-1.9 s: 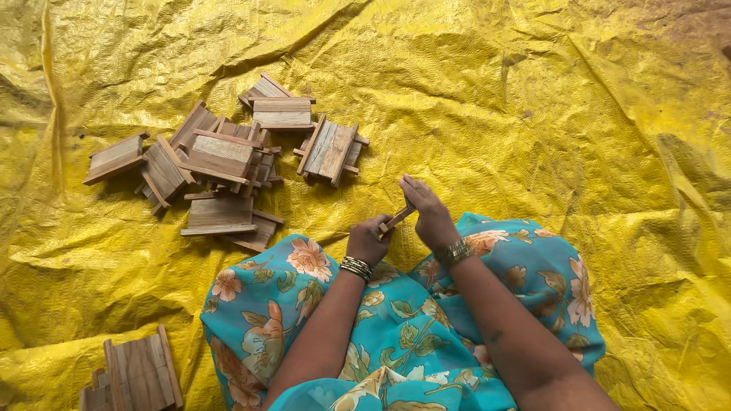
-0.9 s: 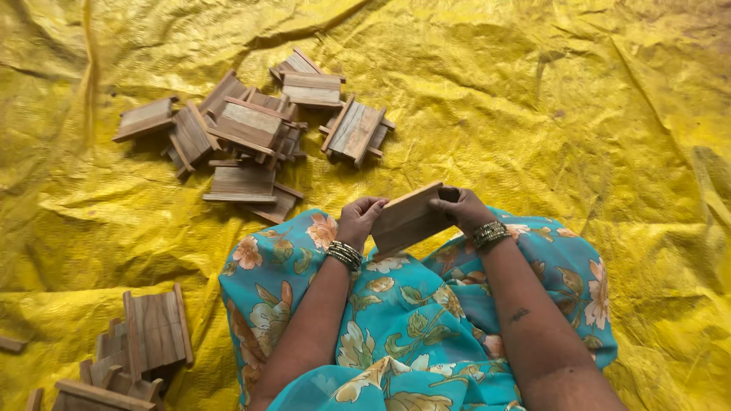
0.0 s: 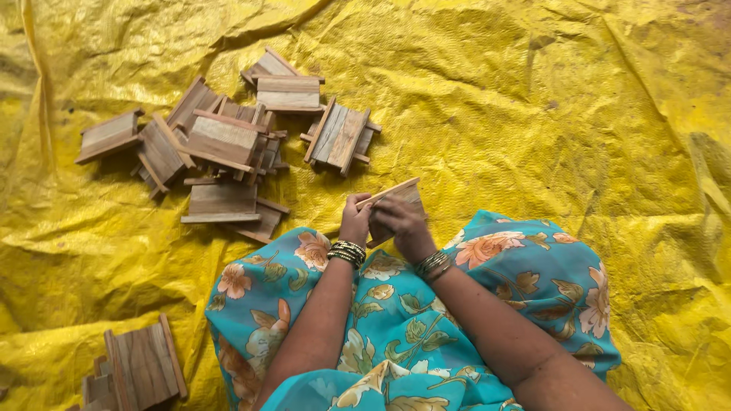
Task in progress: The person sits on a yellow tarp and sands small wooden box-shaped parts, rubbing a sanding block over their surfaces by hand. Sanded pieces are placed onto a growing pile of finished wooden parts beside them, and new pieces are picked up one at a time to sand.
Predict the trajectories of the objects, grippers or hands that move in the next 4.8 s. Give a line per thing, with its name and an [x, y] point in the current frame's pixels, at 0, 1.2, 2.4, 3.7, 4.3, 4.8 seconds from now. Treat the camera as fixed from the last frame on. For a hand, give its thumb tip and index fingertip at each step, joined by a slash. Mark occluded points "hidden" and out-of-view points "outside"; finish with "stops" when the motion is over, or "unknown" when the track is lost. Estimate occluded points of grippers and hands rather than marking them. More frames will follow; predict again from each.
wooden panel with side rails: [394, 205] [386, 209] [395, 209] [394, 208] [380, 180] [387, 201]
black sanding block: [383, 212] [410, 208] [395, 201] [419, 201] [439, 179] [389, 216]
left hand: [372, 199]/[370, 191] [371, 199]/[372, 189] [382, 210]/[379, 195] [378, 208]/[368, 195] [364, 197]/[358, 183] [369, 199]/[363, 195]
right hand: [391, 222]/[376, 212] [412, 215]/[403, 199] [403, 200]/[400, 189] [419, 201]/[425, 189] [439, 180]/[443, 171] [393, 232]/[387, 215]

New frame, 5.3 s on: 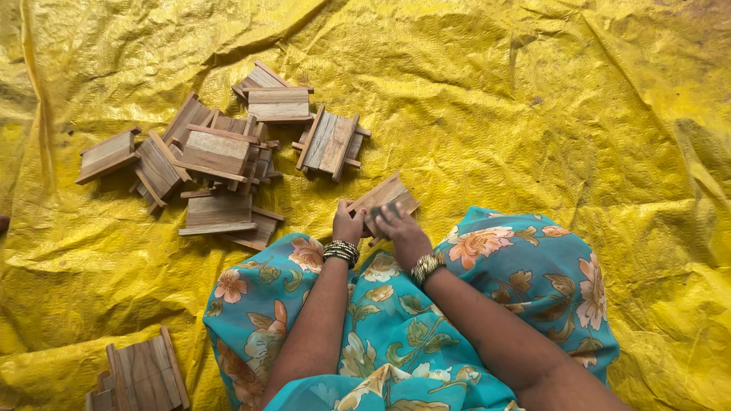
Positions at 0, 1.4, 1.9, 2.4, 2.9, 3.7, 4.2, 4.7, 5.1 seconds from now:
wooden panel with side rails: [385, 203] [402, 186] [393, 182] [383, 209] [388, 206] stops
black sanding block: [384, 215] [437, 194] [440, 183] [407, 197] [375, 211] [412, 208] stops
left hand: [367, 205]/[356, 200] [354, 214]/[351, 186] [367, 200]/[360, 188] [368, 220]/[352, 197] [368, 223]/[359, 188] [371, 226]/[362, 192] [369, 226]/[360, 190] stops
right hand: [397, 236]/[377, 216] [433, 177]/[432, 168] [461, 167]/[448, 163] [411, 199]/[403, 186] [393, 227]/[377, 211] [416, 212]/[406, 195] [412, 221]/[402, 208] [421, 222]/[411, 218] [402, 214]/[391, 208]

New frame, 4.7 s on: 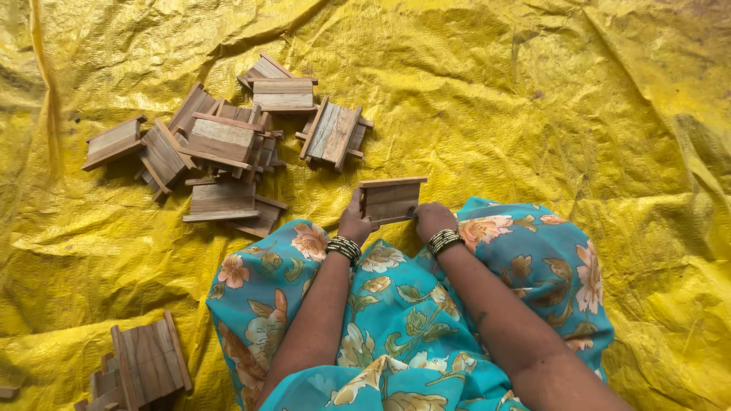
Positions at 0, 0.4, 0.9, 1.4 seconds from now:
right hand: [421, 217]/[412, 212] [403, 208]/[392, 201] [420, 206]/[409, 196] [416, 204]/[409, 194]

